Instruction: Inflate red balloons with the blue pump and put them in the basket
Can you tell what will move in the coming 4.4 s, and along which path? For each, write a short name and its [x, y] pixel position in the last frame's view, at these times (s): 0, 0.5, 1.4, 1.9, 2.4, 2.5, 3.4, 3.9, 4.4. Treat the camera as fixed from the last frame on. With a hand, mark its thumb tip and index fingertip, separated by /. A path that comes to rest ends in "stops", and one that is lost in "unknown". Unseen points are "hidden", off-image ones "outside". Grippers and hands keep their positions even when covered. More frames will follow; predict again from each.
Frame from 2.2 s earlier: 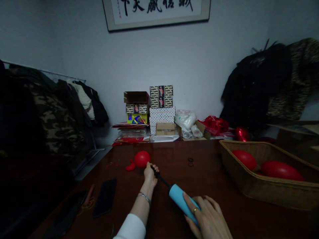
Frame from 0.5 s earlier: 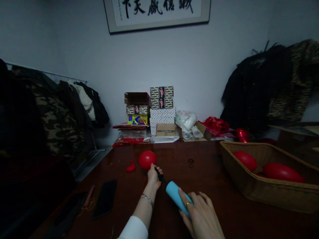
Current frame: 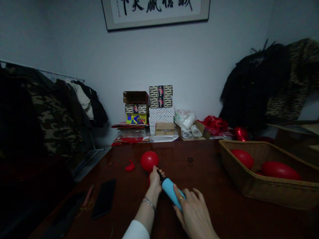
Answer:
red balloon: [150, 161] [143, 159] [149, 160] [141, 160] [141, 159] [142, 160] [142, 163] [139, 162] [146, 162]
blue hand pump: [172, 191] [181, 207] [170, 191] [176, 211] [178, 210] [175, 207] [178, 224] [182, 234] [171, 209]
left hand: [156, 164]/[158, 170] [148, 162]/[149, 165] [156, 164]/[157, 168] [149, 163]/[150, 166] [150, 162]/[151, 166] [151, 163]/[153, 167] [149, 165]/[151, 169] [147, 165]/[149, 169] [155, 167]/[157, 173]
right hand: [180, 205]/[174, 186] [189, 221]/[184, 200] [178, 203]/[172, 185] [186, 228]/[179, 203] [188, 227]/[180, 202] [185, 222]/[178, 199] outside/[181, 215] outside/[184, 225] [180, 227]/[175, 201]

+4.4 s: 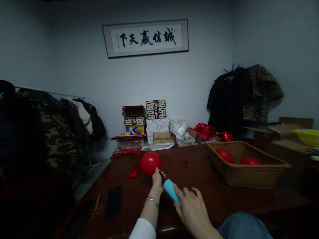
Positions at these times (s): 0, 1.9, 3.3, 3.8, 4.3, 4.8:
red balloon: [151, 163] [146, 163] [147, 163] [145, 167] [139, 166] [146, 164]
blue hand pump: [172, 191] [169, 191] [171, 192] [171, 196] [180, 209] [173, 196]
left hand: [157, 167]/[160, 171] [154, 167]/[156, 170] [155, 165]/[157, 170] [153, 168]/[155, 171] [147, 166]/[149, 169] [153, 166]/[155, 169]
right hand: [180, 202]/[175, 185] [176, 202]/[171, 185] [179, 203]/[173, 186] [179, 209]/[173, 190] [190, 221]/[182, 201] [181, 206]/[176, 189]

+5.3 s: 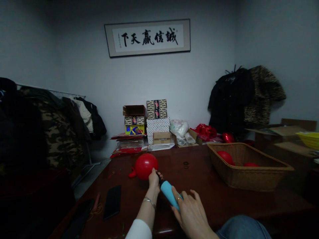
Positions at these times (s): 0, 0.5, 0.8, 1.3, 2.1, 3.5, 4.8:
red balloon: [147, 166] [138, 166] [140, 162] [150, 162] [143, 164] [144, 168] [151, 164]
blue hand pump: [170, 194] [178, 209] [181, 209] [173, 194] [177, 202] [172, 196] [173, 194]
left hand: [155, 168]/[157, 171] [147, 167]/[149, 169] [148, 166]/[150, 168] [157, 167]/[159, 170] [152, 168]/[154, 170] [155, 168]/[157, 172] [158, 168]/[160, 171]
right hand: [178, 206]/[173, 188] [189, 223]/[181, 201] [191, 222]/[183, 200] [181, 204]/[176, 188] [185, 215]/[179, 196] [180, 208]/[175, 191] [180, 203]/[176, 187]

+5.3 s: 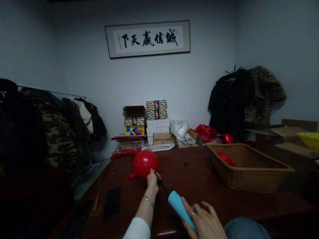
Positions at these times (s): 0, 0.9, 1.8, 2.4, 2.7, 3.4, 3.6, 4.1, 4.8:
red balloon: [145, 165] [147, 163] [138, 168] [147, 164] [150, 167] [139, 169] [141, 167] [146, 165] [148, 167]
blue hand pump: [180, 207] [171, 192] [182, 212] [174, 195] [173, 197] [183, 213] [183, 212] [176, 199] [174, 198]
left hand: [152, 169]/[154, 171] [156, 168]/[158, 171] [149, 167]/[151, 170] [157, 167]/[159, 172] [157, 171]/[159, 174] [150, 169]/[152, 171] [150, 168]/[152, 170] [157, 168]/[159, 172] [159, 171]/[161, 175]
right hand: [189, 221]/[182, 199] [178, 202]/[174, 186] [191, 225]/[184, 202] [182, 205]/[177, 189] [180, 206]/[176, 190] [192, 227]/[185, 204] [192, 225]/[185, 203] [184, 208]/[178, 192] [182, 208]/[177, 192]

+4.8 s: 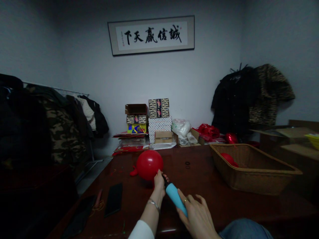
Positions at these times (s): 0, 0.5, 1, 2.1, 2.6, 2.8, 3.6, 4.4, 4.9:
red balloon: [150, 165] [148, 165] [150, 164] [146, 166] [149, 165] [150, 167] [165, 162] [170, 177] [168, 177]
blue hand pump: [175, 197] [176, 198] [178, 200] [207, 181] [209, 181] [209, 181] [210, 185] stops
left hand: [160, 170]/[162, 173] [160, 170]/[162, 173] [160, 170]/[160, 173] [157, 173]/[158, 177] [159, 175]/[159, 179] [159, 176]/[159, 180] [169, 175]/[168, 182] [166, 174]/[165, 173] [165, 176]/[164, 172]
right hand: [183, 207]/[179, 191] [183, 209]/[179, 192] [186, 212]/[181, 194] [209, 187]/[211, 182] [210, 187]/[211, 179] [210, 187]/[209, 178] [173, 184]/[173, 164] [169, 186]/[171, 164] [173, 181]/[174, 167]

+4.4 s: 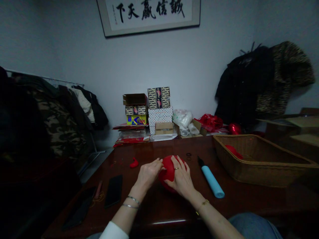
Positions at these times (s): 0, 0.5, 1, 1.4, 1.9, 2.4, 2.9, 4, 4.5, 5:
red balloon: [169, 172] [167, 171] [165, 182] [162, 187] stops
left hand: [164, 169]/[164, 167] [163, 171]/[163, 167] [163, 176]/[162, 176] [167, 174]/[167, 171] [165, 173]/[164, 172] [165, 173]/[165, 173] [165, 173]/[165, 173] stops
right hand: [168, 180]/[171, 158] [172, 175]/[173, 160] [163, 183]/[166, 165] [165, 188]/[172, 156] [181, 177]/[180, 170] [181, 187]/[183, 185] [182, 187]/[179, 188] [170, 171]/[166, 170] [173, 170]/[170, 169] [171, 173]/[170, 166]

